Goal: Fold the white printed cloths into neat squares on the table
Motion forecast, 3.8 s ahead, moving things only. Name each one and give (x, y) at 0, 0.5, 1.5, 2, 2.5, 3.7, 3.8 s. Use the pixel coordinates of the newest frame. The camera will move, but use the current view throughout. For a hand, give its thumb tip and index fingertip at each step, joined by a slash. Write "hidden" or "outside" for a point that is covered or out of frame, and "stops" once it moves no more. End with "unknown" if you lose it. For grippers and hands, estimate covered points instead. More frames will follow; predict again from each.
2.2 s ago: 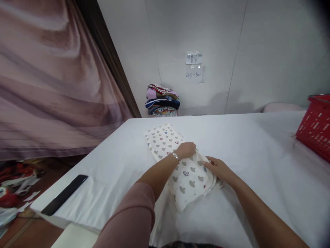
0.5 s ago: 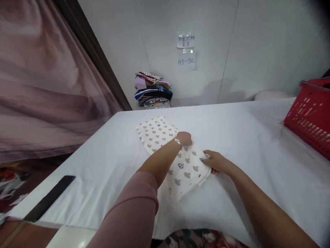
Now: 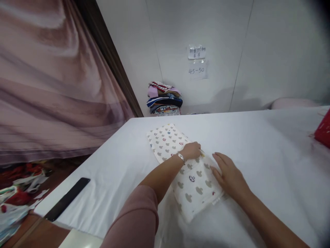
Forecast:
left hand: (199, 152)/(200, 151) (184, 142)/(189, 139) (182, 137)/(184, 137) (181, 136)/(182, 136) (183, 136)/(185, 137) stops
right hand: (213, 168)/(211, 156) (203, 180)/(202, 167) stops

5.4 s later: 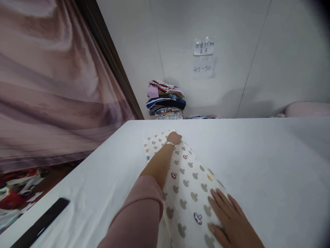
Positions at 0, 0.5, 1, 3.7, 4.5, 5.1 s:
white mushroom-print cloth: (180, 180) (180, 180) (180, 180) (229, 191) (239, 222) (239, 229)
left hand: (179, 139)/(178, 139) (175, 132)/(174, 135) (175, 133)/(173, 132) outside (163, 242)/(154, 215) (164, 232)/(156, 210)
right hand: (212, 224)/(210, 199) (210, 226)/(209, 199) (208, 224)/(207, 195) (278, 161)/(282, 151) outside/(202, 234) outside/(195, 239)

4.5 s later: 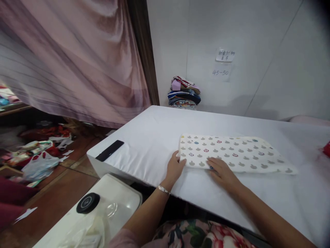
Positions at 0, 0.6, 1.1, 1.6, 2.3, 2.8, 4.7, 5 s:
white mushroom-print cloth: (228, 153) (228, 156) (228, 155) (228, 154) (228, 154) (227, 154) (209, 154) (210, 153)
left hand: (185, 160)/(179, 152) (186, 157)/(179, 151) (185, 137)/(187, 141) (187, 136)/(186, 140) (193, 143)/(193, 141) (185, 139)/(183, 139) (177, 150)/(170, 142) (176, 149)/(169, 142)
right hand: (210, 171)/(206, 163) (207, 174)/(202, 165) (207, 173)/(201, 165) (206, 174)/(202, 165) (207, 174)/(201, 165) (206, 173)/(201, 165) (275, 167)/(276, 163) (276, 171)/(279, 168)

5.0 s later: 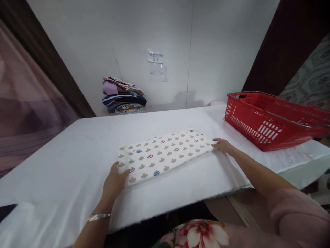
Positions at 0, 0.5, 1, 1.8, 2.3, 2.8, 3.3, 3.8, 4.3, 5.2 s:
left hand: (128, 167)/(117, 162) (128, 169)/(114, 163) (144, 155)/(139, 147) (142, 151)/(138, 148) (146, 146)/(147, 144) (144, 148)/(148, 147) (144, 148)/(148, 147) (144, 148)/(148, 147) (148, 144)/(147, 145) (146, 142)/(147, 144)
right hand: (211, 145)/(212, 141) (211, 147)/(211, 144) (176, 149)/(174, 141) (186, 135)/(185, 132) (176, 137)/(173, 135) (177, 137)/(175, 137) (177, 137)/(173, 133) (176, 137)/(175, 137) (176, 136)/(173, 136) (178, 135)/(177, 135)

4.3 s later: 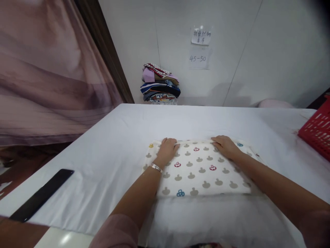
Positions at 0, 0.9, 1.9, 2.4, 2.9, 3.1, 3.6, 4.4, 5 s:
left hand: (178, 144)/(177, 144) (177, 142)/(177, 144) (175, 140)/(174, 142) (174, 140)/(173, 141) (192, 153)/(187, 143) (192, 153)/(187, 143) (193, 154)/(188, 144) (167, 173)/(164, 162) (151, 167)/(147, 166)
right hand: (214, 142)/(209, 140) (217, 141)/(213, 140) (221, 140)/(220, 139) (220, 140)/(220, 137) (208, 154)/(207, 144) (223, 150)/(222, 142) (236, 151)/(236, 144) (234, 174)/(229, 161) (208, 195)/(204, 175)

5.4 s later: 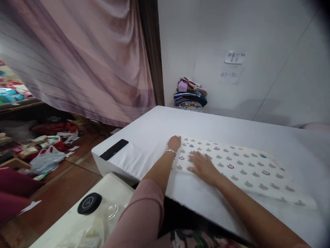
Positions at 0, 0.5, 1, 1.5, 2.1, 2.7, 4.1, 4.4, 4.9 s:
right hand: (190, 169)/(190, 157) (187, 172)/(187, 160) (187, 171)/(187, 160) (188, 171)/(187, 160) (187, 171)/(187, 159) (220, 143)/(217, 142) (218, 142)/(217, 142) (217, 142)/(215, 141) (203, 148)/(202, 141)

